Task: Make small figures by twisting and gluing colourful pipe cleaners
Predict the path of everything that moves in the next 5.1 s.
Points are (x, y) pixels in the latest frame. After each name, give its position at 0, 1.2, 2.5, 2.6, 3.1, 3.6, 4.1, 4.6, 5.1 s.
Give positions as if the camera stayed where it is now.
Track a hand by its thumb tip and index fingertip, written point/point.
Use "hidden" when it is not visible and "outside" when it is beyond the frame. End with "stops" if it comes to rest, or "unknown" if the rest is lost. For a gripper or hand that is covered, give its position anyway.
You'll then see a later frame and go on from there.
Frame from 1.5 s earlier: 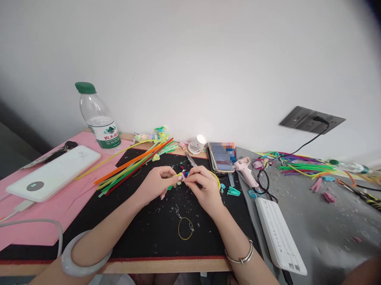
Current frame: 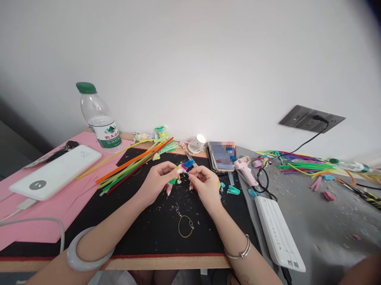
multicoloured pipe cleaner figure: (180, 171) (180, 174) (183, 173) (183, 173) (183, 173) (182, 174) (182, 172) (179, 167) (174, 162)
left hand: (182, 170)/(180, 173) (181, 172)/(179, 178) (182, 174)/(179, 178) (182, 174)/(179, 178) (183, 175)/(179, 179) (184, 175)/(179, 181) (183, 175)/(183, 175) (179, 170)/(179, 169) (175, 163)/(173, 163)
right hand: (188, 174)/(190, 176) (188, 175)/(189, 178) (187, 176)/(188, 178) (187, 175)/(188, 178) (187, 176)/(189, 178) (187, 177)/(188, 178) (187, 173)/(187, 174) (194, 171)/(190, 169) (234, 161)/(229, 155)

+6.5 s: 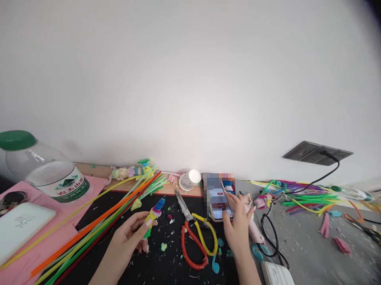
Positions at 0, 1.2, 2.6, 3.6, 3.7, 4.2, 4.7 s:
right hand: (227, 211)/(227, 195) (234, 209)/(229, 201) (231, 212)/(228, 206) (230, 192)/(226, 189) (230, 191)/(225, 189) (225, 185)/(220, 185) (226, 186)/(221, 185)

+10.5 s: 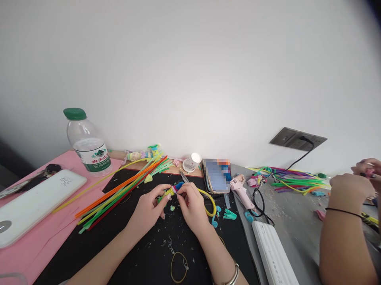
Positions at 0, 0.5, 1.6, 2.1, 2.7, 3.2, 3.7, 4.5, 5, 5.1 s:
multicoloured pipe cleaner figure: (170, 193) (173, 193) (176, 201) (176, 205) (174, 202) (173, 200) (172, 199) (171, 197) stops
left hand: (170, 194)/(172, 188) (171, 193)/(172, 188) (174, 197)/(179, 195) (176, 201)/(181, 202) (173, 194)/(180, 200) (175, 197)/(175, 206) (173, 196)/(173, 205) (174, 195)/(170, 206) stops
right hand: (181, 195)/(177, 196) (182, 194)/(181, 196) (180, 199)/(181, 187) (181, 201)/(182, 195) (179, 196)/(175, 196) (176, 196)/(171, 196) (177, 197)/(171, 192) (177, 198)/(171, 191) (181, 200)/(176, 183) (181, 200)/(177, 183)

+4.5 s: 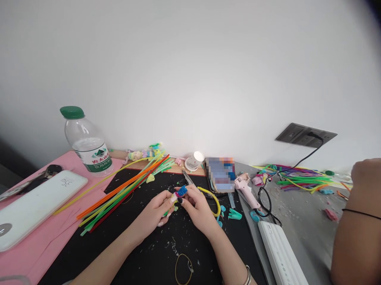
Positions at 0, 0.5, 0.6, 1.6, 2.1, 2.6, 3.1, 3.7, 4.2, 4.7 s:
multicoloured pipe cleaner figure: (174, 198) (174, 197) (173, 197) (172, 197) (164, 189) (165, 188) (160, 184) stops
left hand: (177, 196)/(173, 206) (175, 196)/(172, 205) (175, 197)/(172, 205) (175, 196)/(170, 204) (167, 188)/(165, 195) (167, 188)/(164, 195) (163, 184)/(160, 190) (162, 184)/(161, 189) (164, 186)/(163, 191) (163, 185)/(160, 189)
right hand: (181, 199)/(174, 191) (184, 200)/(179, 183) (185, 200)/(180, 183) (184, 199)/(180, 184) (198, 186)/(196, 186) unknown

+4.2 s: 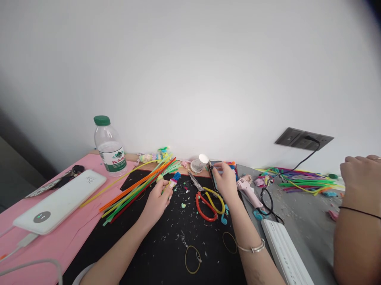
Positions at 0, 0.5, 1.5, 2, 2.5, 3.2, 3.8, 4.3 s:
multicoloured pipe cleaner figure: (171, 184) (169, 182) (169, 181) (169, 182) (170, 183) (170, 183) (178, 190) (178, 192)
left hand: (174, 183)/(172, 189) (173, 182)/(170, 187) (172, 182)/(168, 188) (173, 181)/(169, 187) (174, 182)/(169, 188) (175, 182)/(170, 188) (181, 189)/(178, 194) (180, 189)/(177, 196)
right hand: (213, 168)/(214, 167) (203, 181)/(202, 190) (199, 185)/(202, 194) (197, 185)/(201, 194) (201, 182)/(204, 195) (199, 184)/(196, 187) (181, 199)/(181, 191) (189, 193)/(188, 198)

